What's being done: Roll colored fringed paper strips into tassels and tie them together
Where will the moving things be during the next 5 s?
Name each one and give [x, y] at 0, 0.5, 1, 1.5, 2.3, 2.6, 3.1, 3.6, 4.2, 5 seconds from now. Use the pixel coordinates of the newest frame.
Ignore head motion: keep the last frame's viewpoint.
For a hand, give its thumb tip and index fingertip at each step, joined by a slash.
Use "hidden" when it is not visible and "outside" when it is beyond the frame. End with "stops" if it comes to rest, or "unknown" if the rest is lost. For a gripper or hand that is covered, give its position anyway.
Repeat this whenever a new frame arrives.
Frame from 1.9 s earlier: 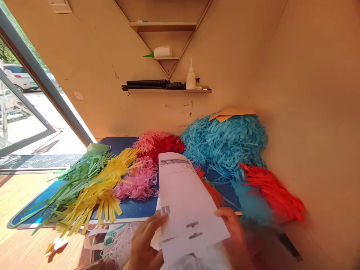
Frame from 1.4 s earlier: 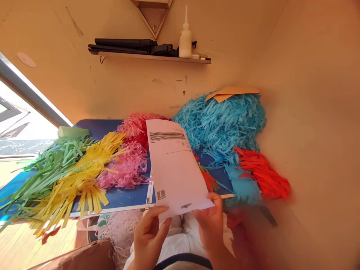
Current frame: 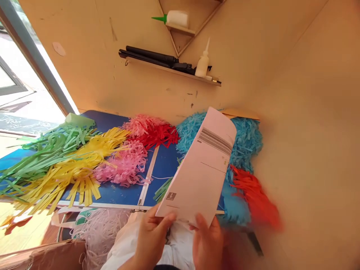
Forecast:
white printed packaging sleeve: [200, 169] [215, 180] [207, 228] [201, 214] [190, 224] [192, 226] [189, 221] [188, 217] [196, 220] [195, 223]
left hand: [174, 207]/[176, 199] [186, 207]/[189, 219] [202, 206]/[204, 209] [194, 201]/[194, 198] [184, 199]/[188, 202] [185, 206]/[190, 206] [180, 194]/[183, 199] [164, 185]/[167, 183] [185, 204]/[189, 206] [187, 198]/[182, 202]
right hand: [199, 213]/[200, 205] [196, 221]/[188, 214] [210, 201]/[209, 197] [233, 196]/[226, 200] [209, 203]/[200, 200] [202, 204]/[192, 206] [203, 204]/[196, 207] [213, 198]/[207, 204] [205, 204]/[197, 214] [207, 197]/[203, 206]

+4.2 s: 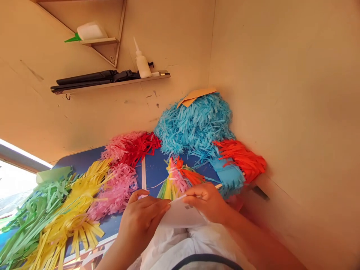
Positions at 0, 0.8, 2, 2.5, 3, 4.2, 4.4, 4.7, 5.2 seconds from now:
white printed packaging sleeve: [180, 214] [184, 216] hidden hidden hidden [216, 233] [216, 232] [214, 217] [212, 205]
tan paper sheet: [197, 94] [197, 94] [197, 94] [193, 82] [222, 186] [205, 213] [200, 211] [211, 191] [205, 183]
left hand: [165, 207]/[173, 205] [170, 199]/[169, 204] unknown
right hand: [182, 197]/[181, 208] [187, 188]/[188, 198] [199, 104]/[199, 111] [207, 76]/[208, 88] [247, 174]/[260, 184] [199, 196]/[199, 202] [199, 199]/[200, 204] [220, 180]/[222, 185] [199, 209]/[202, 211]

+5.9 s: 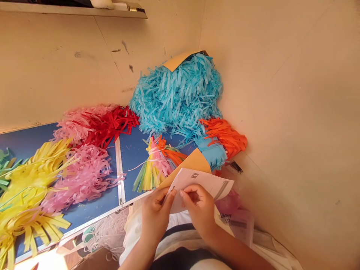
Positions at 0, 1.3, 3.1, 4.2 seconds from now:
white printed packaging sleeve: [197, 187] [191, 203] [113, 162] [144, 151]
tan paper sheet: [188, 164] [195, 180] [207, 125] [207, 125]
multicolored tassel bundle: [157, 164] [157, 164] [157, 164] [168, 183]
left hand: [174, 190]/[177, 193] [179, 205]/[183, 201] [126, 197]/[97, 179] [151, 167]/[154, 154]
right hand: [183, 191]/[184, 194] [189, 199]/[193, 197] [134, 197]/[131, 177] [173, 177]/[178, 159]

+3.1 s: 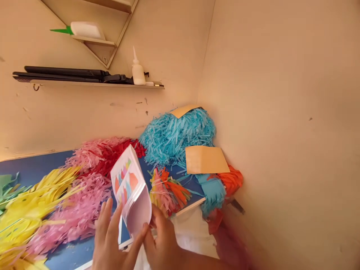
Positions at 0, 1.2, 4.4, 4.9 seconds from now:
white printed packaging sleeve: [132, 191] [151, 184] [155, 211] [162, 229]
multicolored tassel bundle: [167, 191] [172, 220] [169, 194] [162, 214]
left hand: [137, 228]/[119, 205] [155, 201]/[159, 187] [125, 233]/[126, 219] [148, 265]/[149, 238]
right hand: [143, 229]/[144, 207] [178, 211]/[183, 192] [204, 213]/[206, 186] [185, 256]/[175, 211]

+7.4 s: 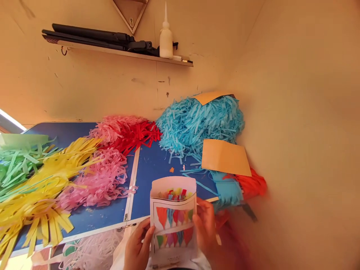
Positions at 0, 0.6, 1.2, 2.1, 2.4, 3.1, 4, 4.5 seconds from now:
white printed packaging sleeve: [173, 221] [170, 219] [167, 222] [167, 218] [169, 215] [167, 223] [166, 232] [168, 236]
multicolored tassel bundle: [175, 196] [172, 198] [169, 200] hidden hidden hidden hidden hidden
left hand: [153, 229]/[153, 222] [146, 209]/[142, 193] [144, 207]/[145, 199] [150, 191]/[155, 180] [154, 189]/[160, 179] [155, 192]/[157, 191] [158, 205]/[158, 200] [176, 223]/[161, 204]
right hand: [196, 214]/[197, 205] [192, 205]/[193, 191] [187, 207]/[186, 197] [180, 189]/[178, 179] [175, 183]/[176, 183] [177, 191]/[174, 189] [165, 203]/[162, 205] [176, 203]/[172, 205]

